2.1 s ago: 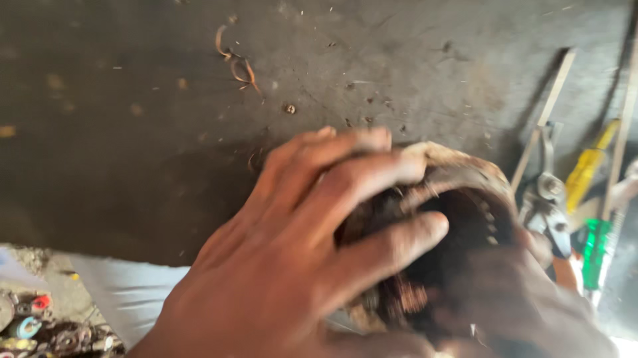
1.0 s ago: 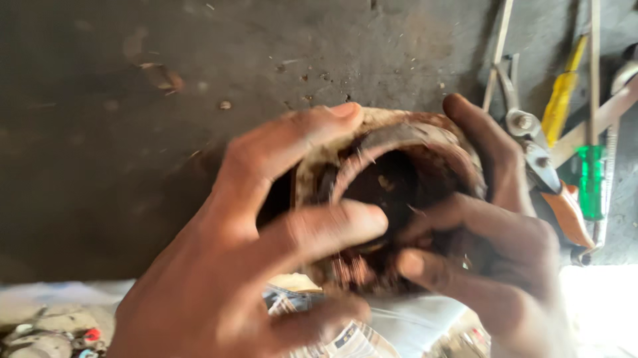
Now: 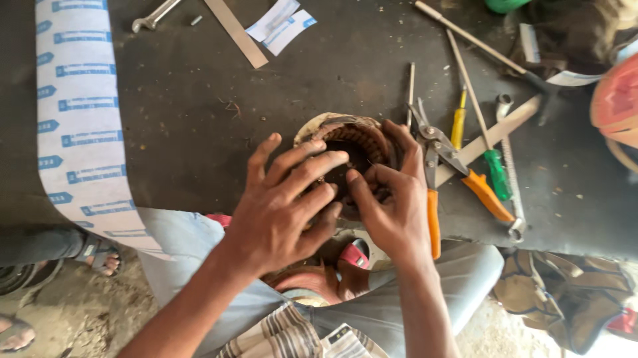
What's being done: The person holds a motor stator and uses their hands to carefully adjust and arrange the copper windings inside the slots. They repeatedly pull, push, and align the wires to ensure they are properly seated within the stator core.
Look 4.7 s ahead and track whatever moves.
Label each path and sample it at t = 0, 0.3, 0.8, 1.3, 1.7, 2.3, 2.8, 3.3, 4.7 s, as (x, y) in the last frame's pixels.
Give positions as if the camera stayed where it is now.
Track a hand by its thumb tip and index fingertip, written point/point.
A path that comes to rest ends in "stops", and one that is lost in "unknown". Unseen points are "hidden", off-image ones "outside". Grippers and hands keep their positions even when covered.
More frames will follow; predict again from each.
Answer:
motor stator with copper windings: (347, 164) (350, 168) (354, 167) (363, 162) (351, 160) (349, 160) (350, 161) (353, 159) (359, 157)
shorter green-handled screwdriver: (410, 124) (410, 124) (394, 153) (374, 103) stops
left hand: (338, 213)/(330, 199) (341, 223)/(329, 197) (357, 200)/(328, 199) (361, 173)/(342, 179) (370, 120)/(357, 127) (349, 216)/(347, 169) (343, 229)/(345, 173) (337, 226)/(332, 197) (364, 208)/(375, 180)
right hand: (351, 178)/(360, 182) (355, 176)/(364, 183) (430, 196)/(412, 195) (420, 211)/(410, 212) (412, 222)/(411, 220) (389, 221)/(399, 199) (352, 223)/(373, 163) (358, 230)/(347, 173) (357, 244)/(390, 198)

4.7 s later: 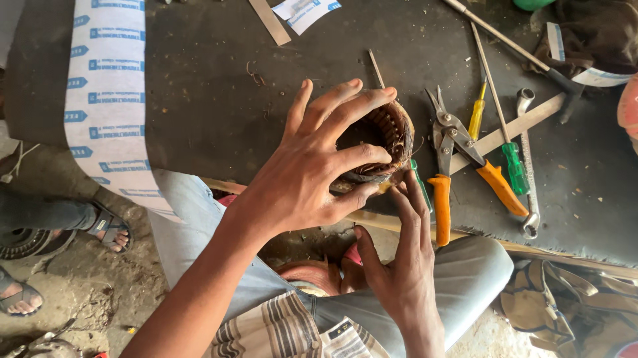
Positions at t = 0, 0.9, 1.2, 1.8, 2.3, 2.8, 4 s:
left hand: (370, 191)/(382, 163) (362, 190)/(369, 151) (369, 184)/(361, 168) (352, 192)/(346, 161) (346, 191)/(335, 163) (348, 203)/(349, 153) (365, 190)/(365, 164)
right hand: (361, 229)/(396, 183) (365, 204)/(381, 163) (371, 199)/(380, 172) (371, 196)/(389, 165) (369, 201)/(387, 169) (363, 209)/(385, 170) (378, 195)/(386, 171)

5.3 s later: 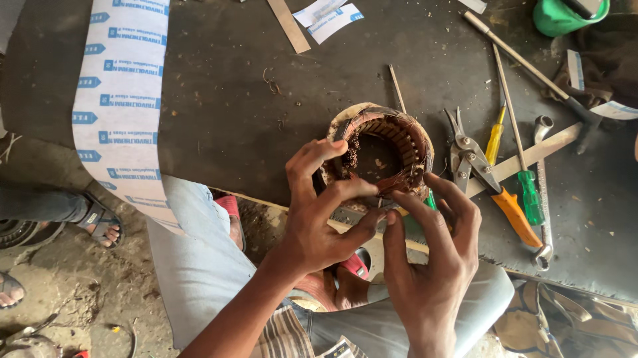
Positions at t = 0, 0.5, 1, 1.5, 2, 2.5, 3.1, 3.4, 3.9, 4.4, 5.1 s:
left hand: (378, 214)/(372, 191) (378, 215)/(384, 195) (367, 210)/(378, 208) (369, 211)/(379, 207) (374, 211)/(380, 197) (380, 211)/(379, 203) (379, 212)/(377, 203) (378, 212)/(378, 203) (379, 212)/(380, 191) (374, 210)/(384, 200) (380, 209)/(385, 198)
right hand: (393, 216)/(401, 192) (380, 217)/(391, 211) (397, 209)/(411, 185) (392, 210)/(399, 192) (386, 212)/(394, 205) (394, 223)/(410, 208) (385, 223)/(403, 205) (388, 222)/(408, 202) (394, 209)/(403, 201) (397, 219)/(408, 213) (400, 209)/(411, 194)

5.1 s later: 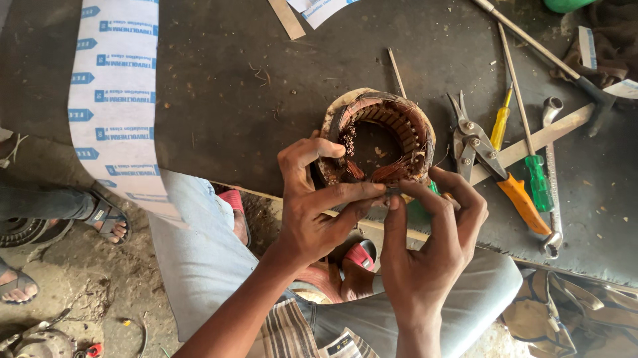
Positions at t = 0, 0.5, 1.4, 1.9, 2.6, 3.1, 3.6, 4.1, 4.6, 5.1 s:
left hand: (376, 200)/(381, 188) (373, 201)/(380, 186) (378, 200)/(382, 186) (381, 205)/(379, 181) (376, 205)/(376, 182) (376, 210)/(373, 198) stops
right hand: (396, 200)/(408, 184) (387, 204)/(394, 199) (384, 213)/(408, 201) (391, 213)/(414, 200) (371, 226)/(378, 210) (370, 227)/(378, 210) (372, 225)/(392, 203) (363, 229)/(383, 205) (376, 230)/(397, 206) (369, 231)/(387, 206)

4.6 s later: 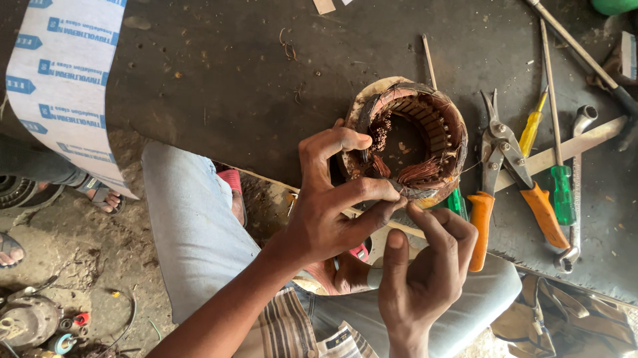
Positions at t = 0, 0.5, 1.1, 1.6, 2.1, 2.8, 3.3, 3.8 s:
left hand: (397, 208)/(392, 194) (394, 209)/(394, 195) (397, 211)/(393, 197) (395, 206)/(391, 192) (395, 209)/(401, 193) (392, 205)/(408, 188) stops
right hand: (393, 231)/(417, 208) (385, 231)/(406, 206) (391, 227)/(422, 203) (382, 229)/(408, 204) (405, 223)/(435, 205) (402, 207)/(412, 201) (425, 209)/(451, 186) (424, 203)/(436, 203)

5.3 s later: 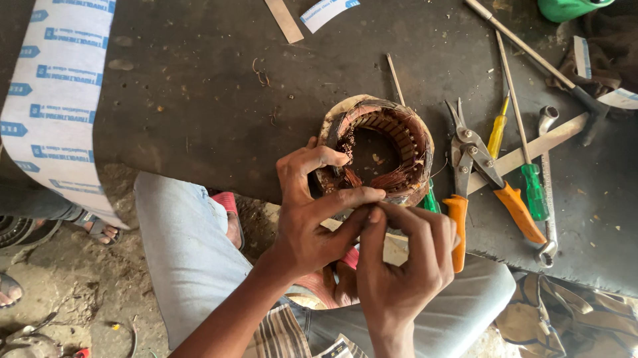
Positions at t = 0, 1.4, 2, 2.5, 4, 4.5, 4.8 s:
right hand: (377, 211)/(385, 209) (398, 203)/(417, 185) (377, 216)/(385, 205) (392, 210)/(409, 189) (385, 218)/(391, 200) (398, 205)/(412, 182) (398, 211)/(410, 191)

